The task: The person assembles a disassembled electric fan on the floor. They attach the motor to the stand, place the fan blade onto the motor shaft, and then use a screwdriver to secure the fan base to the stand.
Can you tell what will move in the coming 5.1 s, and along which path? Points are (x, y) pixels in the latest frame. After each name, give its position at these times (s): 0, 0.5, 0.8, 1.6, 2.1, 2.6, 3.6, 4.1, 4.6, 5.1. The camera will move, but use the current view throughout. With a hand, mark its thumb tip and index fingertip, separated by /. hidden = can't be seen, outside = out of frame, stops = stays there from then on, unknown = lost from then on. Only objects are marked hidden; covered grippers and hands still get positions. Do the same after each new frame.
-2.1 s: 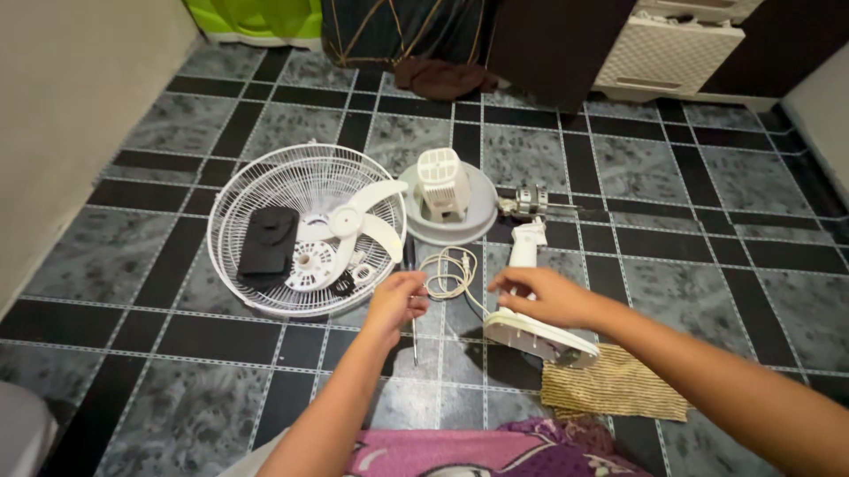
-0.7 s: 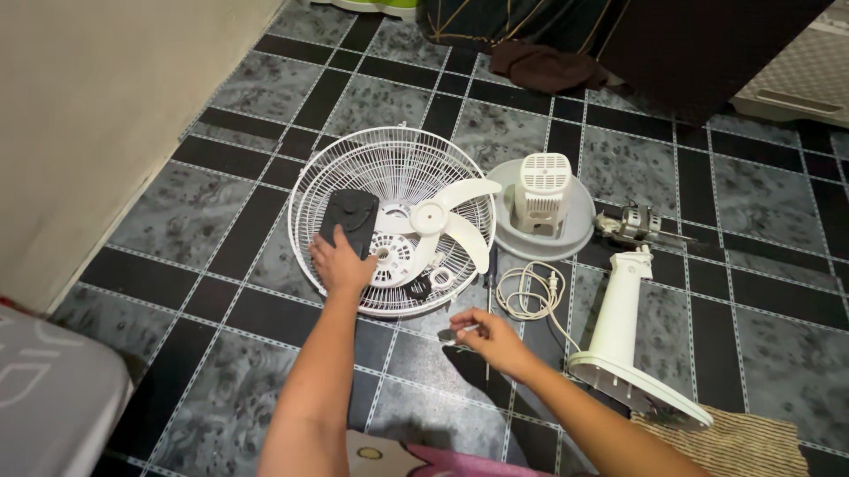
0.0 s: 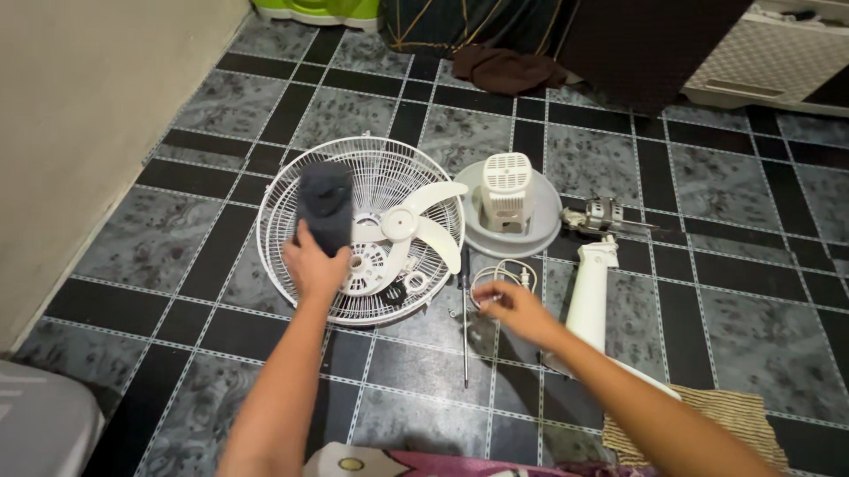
black plastic base cover: (325, 209) (579, 290) (633, 357) (623, 331) (661, 294) (649, 282) (684, 277) (707, 272) (729, 265) (735, 260)
white fan stand with base housing: (592, 325) (600, 338) (592, 297) (608, 295) (612, 243) (609, 245) (637, 231) (655, 225) (670, 224) (674, 219)
left hand: (346, 251)/(297, 222) (516, 330)/(513, 259) (550, 379)/(575, 313) (640, 391)/(554, 328) (700, 341)/(593, 309) (691, 313)/(591, 300) (604, 247)/(565, 223) (636, 230)/(629, 217) (643, 236)/(638, 215) (640, 233)/(630, 210)
right hand: (485, 308)/(477, 297) (614, 343)/(610, 326) (640, 407)/(638, 372) (693, 329)/(665, 328) (708, 283)/(668, 277) (714, 282)/(667, 276) (721, 294)/(703, 278) (756, 286)/(746, 271) (744, 296)/(763, 274) (755, 287)/(774, 267)

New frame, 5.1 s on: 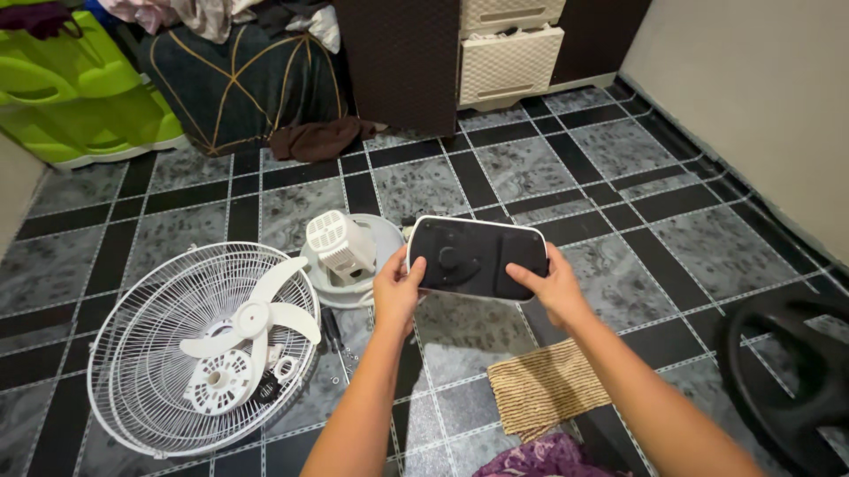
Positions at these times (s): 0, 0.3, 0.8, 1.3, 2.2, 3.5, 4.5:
white fan stand with base housing: (475, 231) (471, 225) (470, 228) (472, 228) (469, 233) (456, 254) (457, 252)
left hand: (422, 263)/(413, 247) (420, 268)/(417, 252) (415, 273)/(409, 260) (407, 271)/(413, 259) (412, 277)/(415, 264) (360, 405)/(356, 393) (351, 398)/(342, 398)
right hand: (511, 270)/(521, 248) (514, 261)/(524, 248) (503, 277)/(523, 246) (511, 273)/(526, 249) (509, 272)/(513, 265) (505, 279)/(507, 271) (506, 278)/(508, 270)

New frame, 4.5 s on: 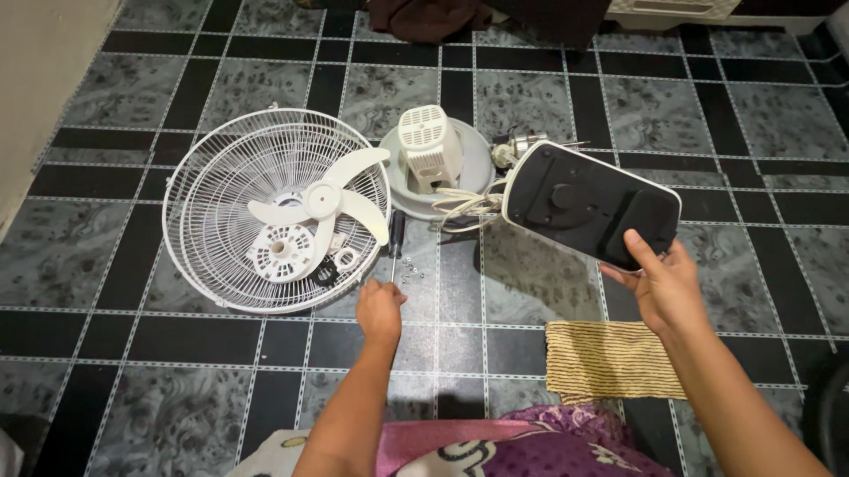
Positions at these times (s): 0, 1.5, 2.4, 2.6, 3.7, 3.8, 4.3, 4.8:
white fan stand with base housing: (580, 187) (594, 171) (599, 160) stops
left hand: (404, 299)/(395, 297) (521, 171)/(524, 167) (543, 132)/(542, 123) (550, 136)/(559, 131) (545, 133)/(526, 102) (544, 133)/(539, 114) (550, 136)/(551, 120) (546, 132)/(542, 125)
right hand: (632, 236)/(634, 226) (631, 230)/(633, 221) (627, 221)/(633, 213) stops

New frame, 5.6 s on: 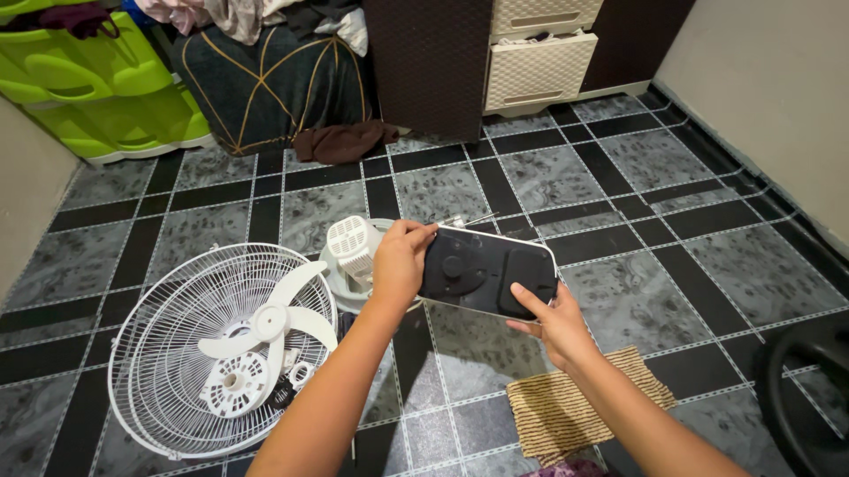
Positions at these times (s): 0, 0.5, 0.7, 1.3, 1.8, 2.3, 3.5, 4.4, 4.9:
white fan stand with base housing: (484, 244) (484, 243) (484, 242) (478, 256) (471, 267) (471, 266) (475, 257) (476, 242) (476, 240)
long screwdriver with black handle: (345, 331) (345, 331) (345, 331) (345, 331) (345, 331) (323, 398) (378, 365) (364, 301) (379, 289)
left hand: (432, 238)/(436, 228) (433, 238)/(430, 225) (433, 238)/(430, 225) (364, 297)/(364, 289) (351, 425)/(356, 417) (354, 421)/(356, 417) (394, 367)/(393, 357) (336, 341)/(366, 290) (367, 315)/(373, 285)

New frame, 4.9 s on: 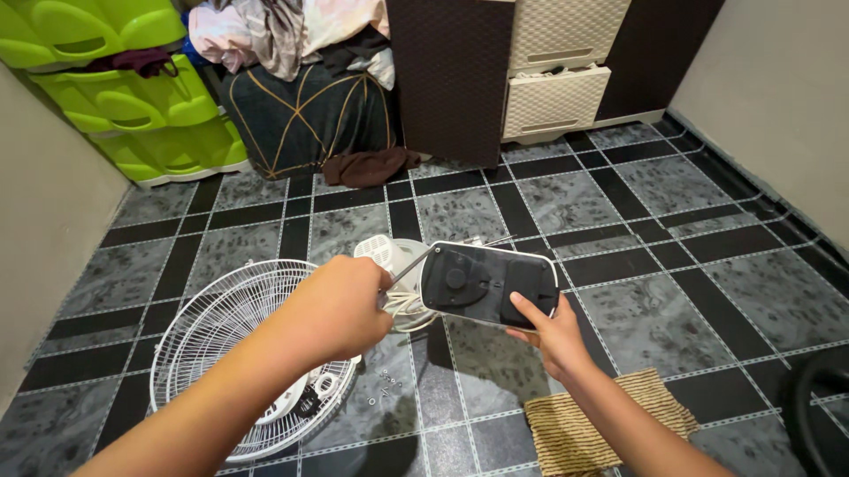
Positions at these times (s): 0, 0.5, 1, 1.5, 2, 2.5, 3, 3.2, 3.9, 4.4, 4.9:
long screwdriver with black handle: (394, 281) (395, 283) (391, 286) (387, 291) (370, 306) (363, 314) (379, 281) (390, 271) (416, 266) hidden hidden
left hand: (383, 316)/(389, 291) (383, 321)/(389, 298) (380, 323)/(391, 300) (378, 323)/(385, 295) (361, 318)/(376, 303) (347, 323)/(363, 310) (366, 292)/(354, 304) (365, 286)/(361, 275) (384, 288)/(379, 275) (387, 260)/(394, 243) (408, 270)/(413, 255)

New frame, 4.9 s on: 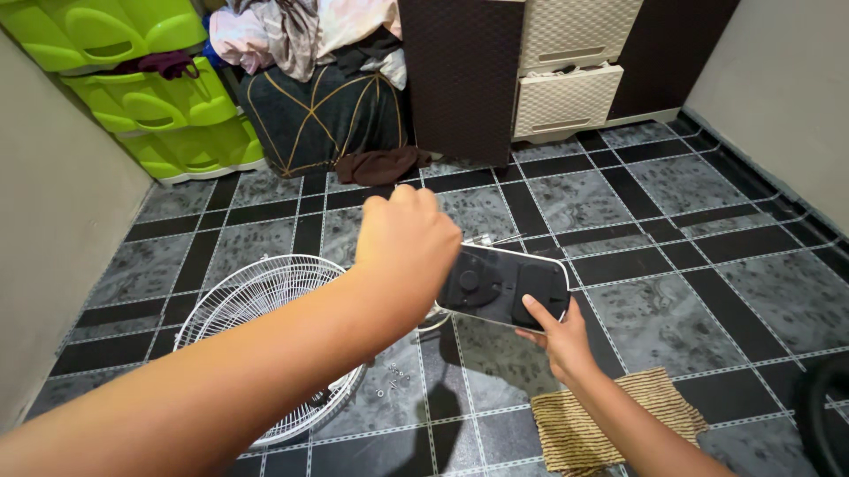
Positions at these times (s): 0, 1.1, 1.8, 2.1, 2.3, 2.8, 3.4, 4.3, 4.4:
long screwdriver with black handle: hidden hidden (423, 257) (413, 274) (408, 278) (414, 277) (413, 278) (410, 279) (421, 275)
left hand: (418, 265)/(423, 249) (456, 279)/(462, 241) (415, 245)/(380, 258) (402, 301)/(414, 259) (393, 298)/(363, 310) (406, 302)/(375, 312) (398, 301)/(400, 283) (383, 292)/(377, 298) (394, 285)/(386, 280)

